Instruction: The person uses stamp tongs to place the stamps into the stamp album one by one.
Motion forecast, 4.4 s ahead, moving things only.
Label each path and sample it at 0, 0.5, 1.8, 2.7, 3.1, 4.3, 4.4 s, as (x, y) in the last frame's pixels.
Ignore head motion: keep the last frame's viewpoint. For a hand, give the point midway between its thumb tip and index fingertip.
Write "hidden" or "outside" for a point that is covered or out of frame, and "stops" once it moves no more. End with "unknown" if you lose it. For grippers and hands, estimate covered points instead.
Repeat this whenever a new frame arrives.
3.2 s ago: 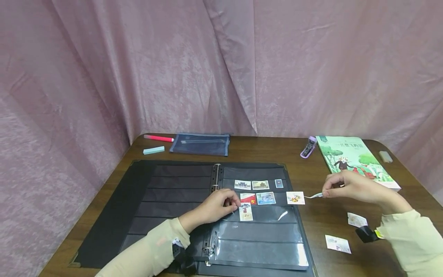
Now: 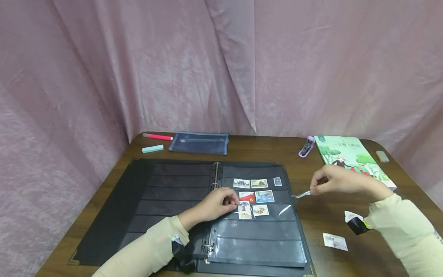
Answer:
white stamp tongs: (307, 193) (331, 202) hidden (355, 238) (347, 238) (342, 225) (334, 221)
white stamp with purple marks: (335, 242) (335, 242) (335, 242) (335, 242) (320, 238) (323, 229) (315, 225)
left hand: (235, 205) (235, 204) (235, 227) (235, 226) (235, 227) (235, 224) (235, 223)
right hand: (309, 193) (335, 202) unknown

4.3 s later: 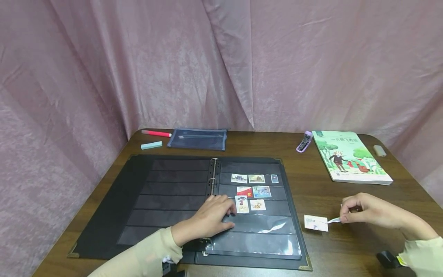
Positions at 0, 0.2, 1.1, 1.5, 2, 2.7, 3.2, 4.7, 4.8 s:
white stamp tongs: (337, 219) (329, 216) (291, 198) (274, 200) (267, 205) (262, 213) (263, 215) (296, 201) (298, 201)
white stamp with purple marks: (316, 223) (309, 219) (271, 201) (256, 204) (247, 209) (244, 218) stops

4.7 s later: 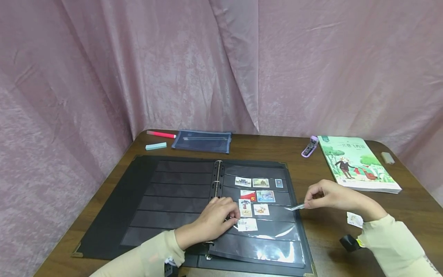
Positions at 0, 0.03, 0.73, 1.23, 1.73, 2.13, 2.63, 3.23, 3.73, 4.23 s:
white stamp tongs: (301, 206) (303, 206) (346, 206) (372, 216) (382, 223) (390, 225) (385, 226) (381, 229) (376, 227) (376, 220)
white stamp with pale drawing: (355, 220) (355, 220) (355, 220) (355, 220) (355, 220) (355, 220) (356, 220) (351, 224) (346, 223) (343, 217)
right hand: (303, 206) (305, 206) (350, 206) (375, 215) (385, 222) (392, 224) (388, 227) (382, 229) (380, 226) (381, 218)

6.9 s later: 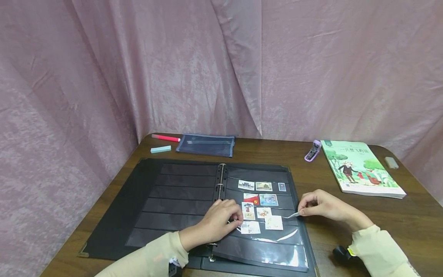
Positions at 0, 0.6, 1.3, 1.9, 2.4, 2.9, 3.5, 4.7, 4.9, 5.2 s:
white stamp tongs: (297, 214) (296, 221) (297, 219) (303, 208) (319, 203) (342, 209) (353, 211) (358, 211) stops
white stamp with pale drawing: (273, 222) (273, 230) stops
right hand: (298, 212) (297, 218) (298, 217) (305, 208) (320, 204) (335, 206) (346, 206) stops

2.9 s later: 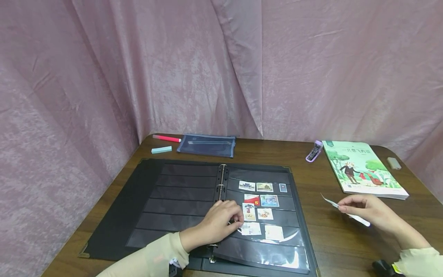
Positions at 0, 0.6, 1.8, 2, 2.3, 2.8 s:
white stamp tongs: (344, 210) (355, 212) (360, 212) (360, 213) (361, 213) hidden
right hand: (337, 207) (348, 207) stops

